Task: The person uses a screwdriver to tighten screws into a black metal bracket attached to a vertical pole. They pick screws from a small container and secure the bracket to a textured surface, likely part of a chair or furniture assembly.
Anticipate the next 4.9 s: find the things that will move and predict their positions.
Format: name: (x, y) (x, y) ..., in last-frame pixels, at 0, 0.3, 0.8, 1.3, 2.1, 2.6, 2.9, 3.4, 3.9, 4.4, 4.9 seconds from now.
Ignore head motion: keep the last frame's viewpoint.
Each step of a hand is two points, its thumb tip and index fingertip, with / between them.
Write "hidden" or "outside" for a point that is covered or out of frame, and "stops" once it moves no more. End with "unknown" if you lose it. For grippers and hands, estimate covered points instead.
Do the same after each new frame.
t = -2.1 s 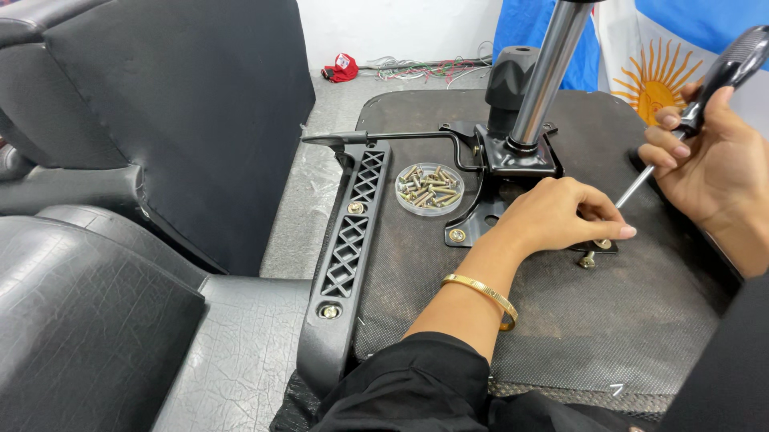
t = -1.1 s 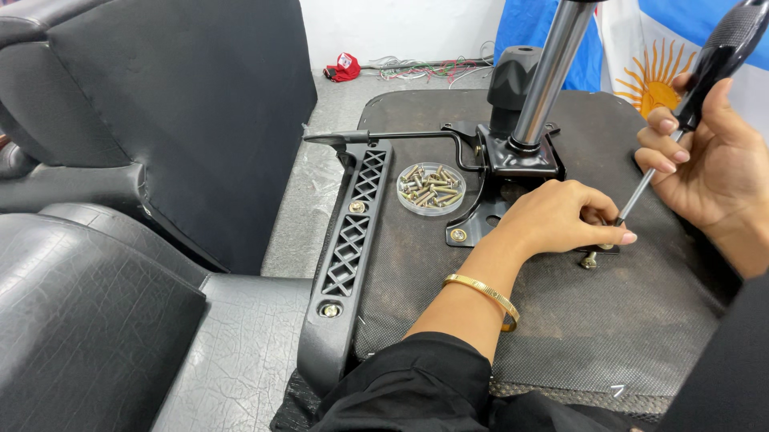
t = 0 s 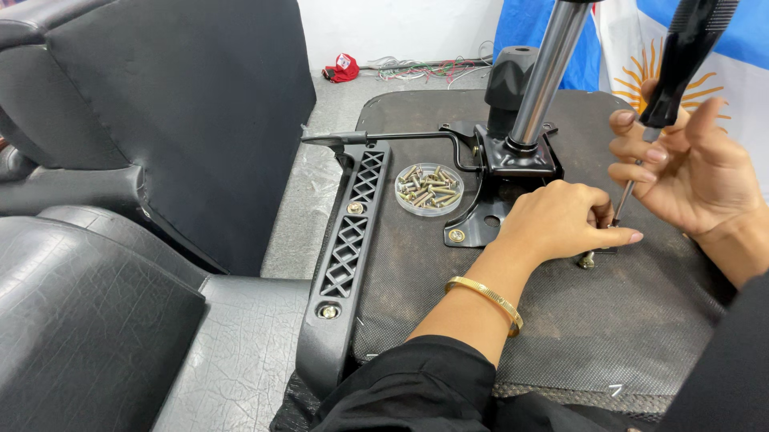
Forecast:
black-handled screwdriver: (657, 118) (666, 116) (679, 117) (683, 117) (721, 104) (705, 118) (686, 131) (681, 132) (674, 132) (669, 134) (668, 135)
brass-colored screw: hidden hidden hidden hidden (614, 221) (607, 245) hidden hidden hidden hidden hidden
flat metal washer: (607, 250) (607, 250) (607, 250) (607, 250) (607, 250) (607, 250) (607, 250) (629, 268) (644, 274) (652, 280) (658, 282)
left hand: (640, 246)/(596, 235) (644, 244)/(597, 233) (626, 242)/(616, 231) (633, 244)/(601, 227) (655, 208)/(612, 209) (635, 236)/(611, 228) (633, 248)/(621, 240) (627, 277)/(628, 255) (644, 281)/(636, 254) (649, 281)/(647, 263) (657, 291)/(644, 273)
right hand: (703, 103)/(657, 100) (688, 100)/(662, 103) (720, 96)/(676, 106) (716, 97)/(689, 97) (758, 86)/(740, 82) (727, 98)/(703, 91) (701, 116)/(683, 108) (695, 122)/(674, 113) (691, 119)/(668, 112) (684, 117)/(663, 114) (684, 119)/(662, 115)

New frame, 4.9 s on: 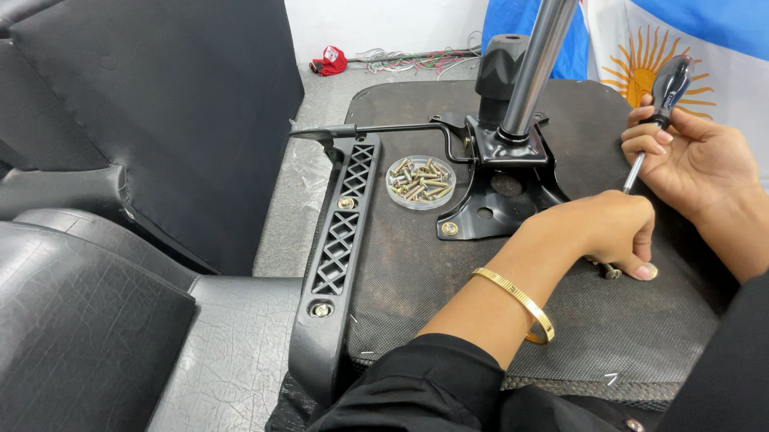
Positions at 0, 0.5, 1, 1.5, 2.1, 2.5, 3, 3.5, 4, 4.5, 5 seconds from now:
black-handled screwdriver: (658, 122) (662, 140) (636, 151) (632, 160) (627, 164) (632, 161) (627, 158) (640, 147) (623, 160) (615, 159) (622, 164)
brass-colored screw: hidden (575, 168) (576, 168) (583, 152) (586, 153) (578, 156) (569, 159) (591, 149) (463, 143) hidden hidden
flat metal washer: (650, 271) (600, 134) (594, 134) (586, 146) hidden hidden hidden hidden hidden hidden hidden
left hand: (648, 279)/(635, 261) (603, 146)/(592, 146) (594, 140)/(586, 144) (577, 138)/(571, 129) (585, 137)/(567, 135) (584, 134)/(563, 134) (601, 149)/(580, 142) (595, 156)/(585, 149) (457, 144)/(450, 140) (492, 153)/(474, 149) (601, 296)/(611, 267)
right hand: (675, 106)/(652, 101) (678, 90)/(653, 120) (611, 129)/(595, 148) (601, 144)/(591, 153) (597, 150)/(595, 157) (596, 142)/(595, 157) (595, 149)/(593, 160) (605, 129)/(607, 148) (610, 120)/(590, 144) (609, 130)/(590, 146) (608, 135)/(594, 156)

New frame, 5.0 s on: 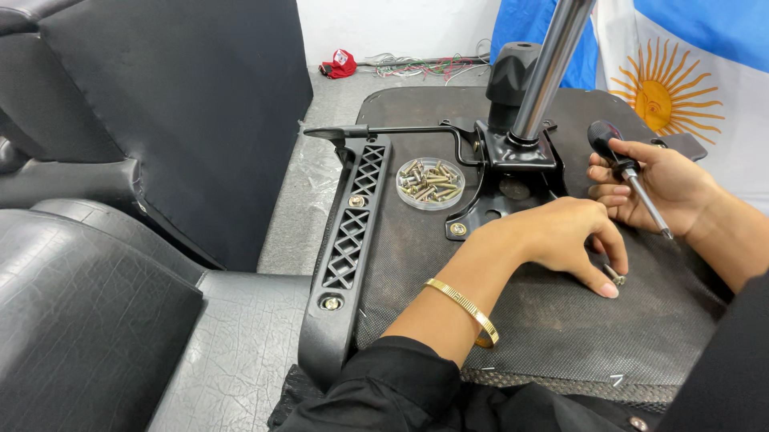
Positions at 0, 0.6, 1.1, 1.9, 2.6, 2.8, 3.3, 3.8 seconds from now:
black-handled screwdriver: (627, 172) (635, 165) (636, 161) (659, 150) (514, 140) (504, 136) (501, 125) (504, 122)
left hand: (606, 299)/(617, 271) (474, 101)/(463, 116) (433, 122)/(417, 148) (566, 112)/(550, 117) (464, 190)/(468, 185) (464, 206)/(468, 196) (466, 212)/(466, 207) (468, 206)/(468, 200)
right hand: (614, 143)/(600, 163) (615, 136)/(622, 162) (622, 135)/(626, 158) (654, 115)/(647, 146) (524, 116)/(507, 135) (510, 111)/(496, 133) (493, 116)/(485, 134) (502, 116)/(491, 129)

